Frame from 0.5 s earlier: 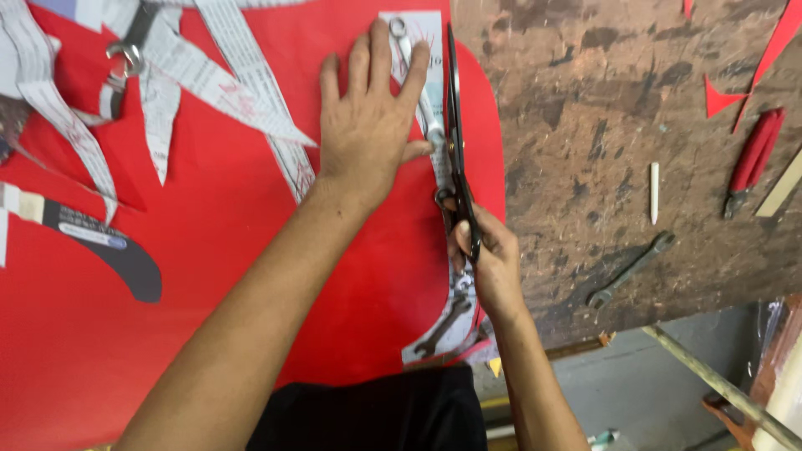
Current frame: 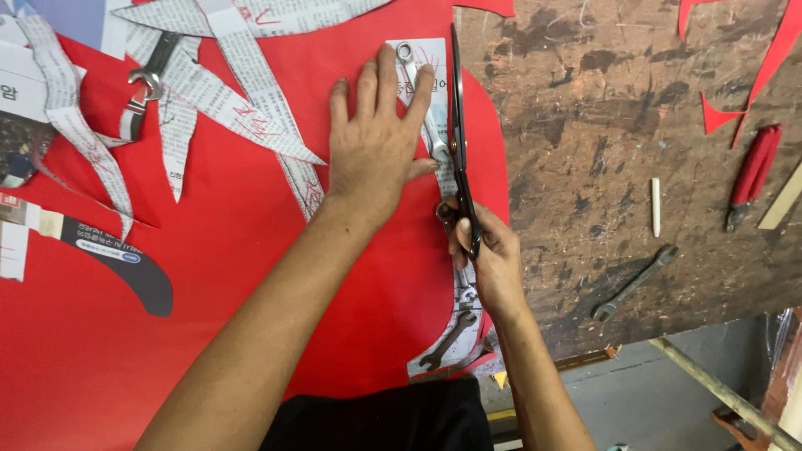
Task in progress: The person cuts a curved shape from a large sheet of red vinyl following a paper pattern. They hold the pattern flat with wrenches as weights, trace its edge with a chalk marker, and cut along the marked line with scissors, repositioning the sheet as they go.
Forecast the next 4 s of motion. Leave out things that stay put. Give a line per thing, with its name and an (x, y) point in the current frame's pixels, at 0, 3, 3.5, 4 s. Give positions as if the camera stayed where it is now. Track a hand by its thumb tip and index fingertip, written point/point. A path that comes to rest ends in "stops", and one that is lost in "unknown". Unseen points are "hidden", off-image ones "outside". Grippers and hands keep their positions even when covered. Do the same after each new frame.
large black scissors: (461, 157) hidden (545, 135) (557, 301)
left hand: (430, 168)/(424, 68) (418, 337)/(398, 326) (476, 392)/(470, 386) (312, 402)/(302, 397)

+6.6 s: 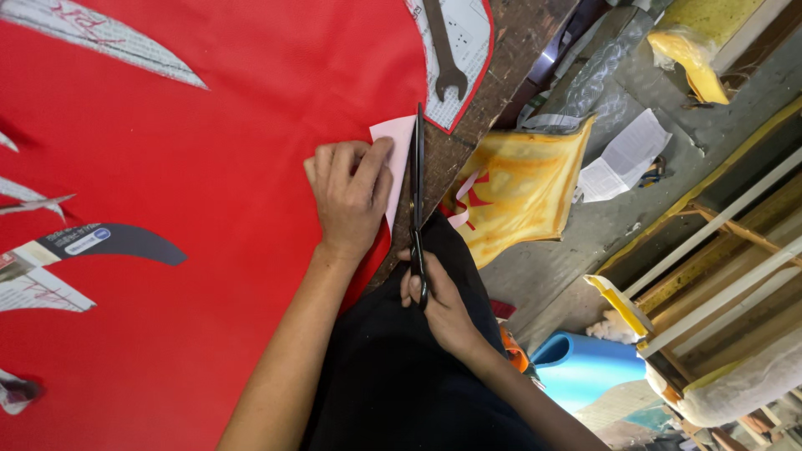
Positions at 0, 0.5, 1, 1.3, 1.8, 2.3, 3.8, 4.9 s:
large black scissors: (419, 213) (417, 210) (421, 199) (425, 190) (424, 184) (434, 170) (469, 128) (477, 86)
left hand: (383, 162)/(387, 142) (382, 164)/(386, 143) (382, 165)/(386, 146) (379, 167)/(383, 146) (375, 169)/(381, 150) (379, 172)/(381, 152) (358, 47)/(341, 19) (359, 38)/(343, 11)
right hand: (409, 275)/(398, 257) (408, 272)/(398, 253) (420, 262)/(408, 243) (428, 256)/(413, 239) (430, 249)/(417, 232) (448, 239)/(433, 224) (518, 190)/(495, 180) (537, 139)/(511, 129)

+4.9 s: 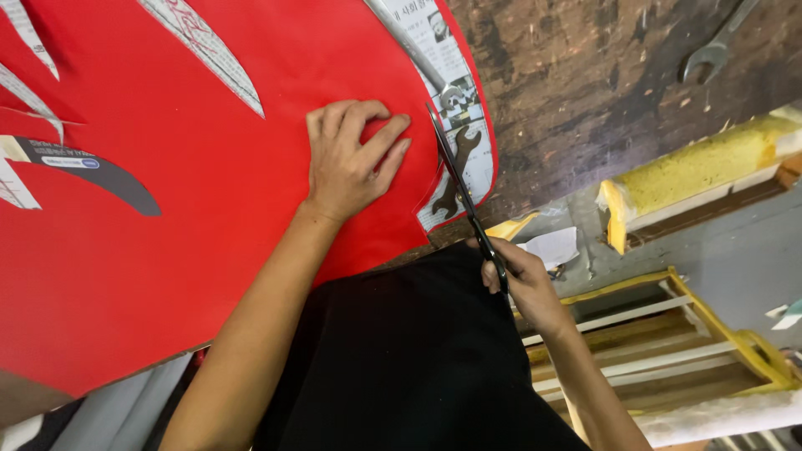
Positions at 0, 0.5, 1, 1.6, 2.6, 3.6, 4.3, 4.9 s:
large black scissors: (466, 200) (473, 187) (472, 174) (471, 169) (464, 143) (456, 123) (448, 102) (440, 73)
left hand: (404, 140)/(404, 122) (406, 142)/(405, 120) (402, 33)/outside (381, 30)/outside (364, 29)/outside (340, 32)/outside stops
right hand: (484, 265)/(472, 244) (491, 248)/(478, 228) (493, 238)/(481, 219) (493, 231)/(480, 210) (488, 207)/(474, 190) (479, 191)/(465, 173) (476, 173)/(463, 151) (474, 151)/(461, 132)

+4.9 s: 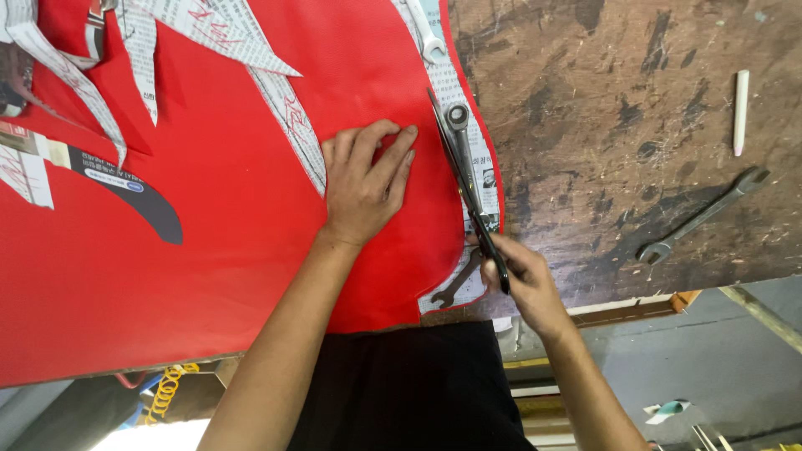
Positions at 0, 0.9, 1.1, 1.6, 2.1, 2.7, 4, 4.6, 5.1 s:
large black scissors: (469, 194) (471, 169) (473, 157) (473, 146) (474, 130) (474, 108) (414, 105) (399, 94) (394, 83)
large red vinyl sheet: (226, 194) (226, 194) (226, 194) (226, 194) (226, 194) (226, 194) (225, 187) (216, 177) (210, 176)
left hand: (410, 153)/(414, 129) (406, 147)/(409, 124) (392, 91)/(384, 64) (392, 82)/(383, 54) (394, 84)/(385, 55) (395, 85)/(383, 54) (367, 96)/(369, 64) (361, 101)/(365, 68) (360, 91)/(363, 66)
right hand: (482, 265)/(472, 241) (493, 242)/(482, 218) (498, 233)/(486, 210) (501, 220)/(490, 197) (506, 205)/(493, 184) (517, 185)/(505, 157) (426, 186)/(419, 169) (407, 179)/(400, 163) (399, 163)/(391, 150)

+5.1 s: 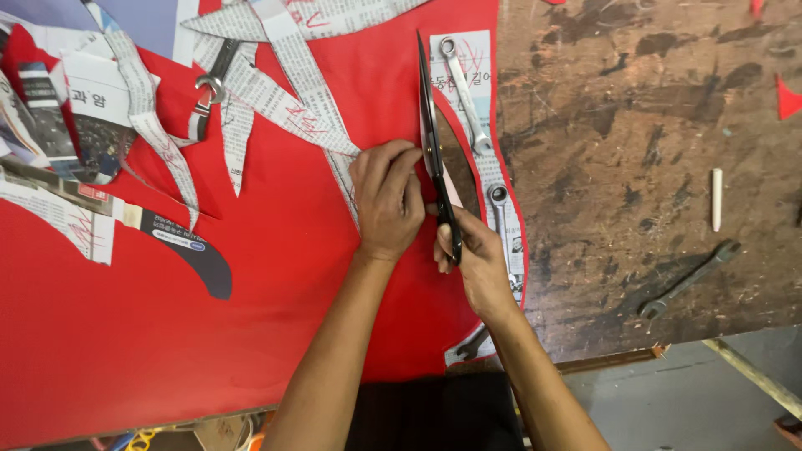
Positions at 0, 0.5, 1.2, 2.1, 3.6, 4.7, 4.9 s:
large black scissors: (436, 160) (469, 308) (503, 265) (437, 205) (431, 182) (428, 196) (457, 255)
left hand: (410, 168)/(416, 149) (454, 159)/(447, 133) (434, 164)/(426, 167) (395, 187)/(393, 178) (396, 197)/(397, 190) (371, 208)/(378, 192) (371, 205)/(381, 172)
right hand: (439, 228)/(428, 214) (479, 367)/(467, 343) (514, 309)/(490, 291) (457, 271)/(426, 254) (432, 251)/(420, 230) (436, 270)/(425, 248) (476, 320)/(462, 296)

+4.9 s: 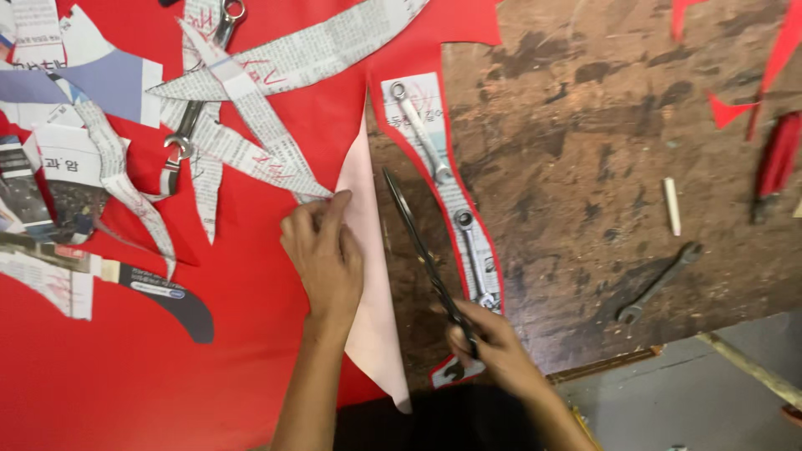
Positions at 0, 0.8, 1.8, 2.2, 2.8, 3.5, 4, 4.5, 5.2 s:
large black scissors: (432, 269) (565, 61) (533, 23) (514, 29) (497, 31) (561, 47) (569, 156) (564, 166) (557, 185)
large red vinyl sheet: (238, 263) (284, 286) stops
left hand: (342, 227)/(348, 195) (434, 164)/(419, 126) (450, 170)/(433, 134) (454, 170)/(435, 133) (453, 172)/(434, 135) (445, 171)/(423, 128) (450, 135)/(409, 108) (458, 316)/(433, 296) (417, 281)/(407, 265)
right hand: (455, 332)/(441, 309) (652, 75)/(611, 72) (650, 3)/(585, 12) (628, 9)/(568, 16) (597, 19)/(546, 17) (661, 62)/(610, 56) (574, 192)/(594, 178) unknown

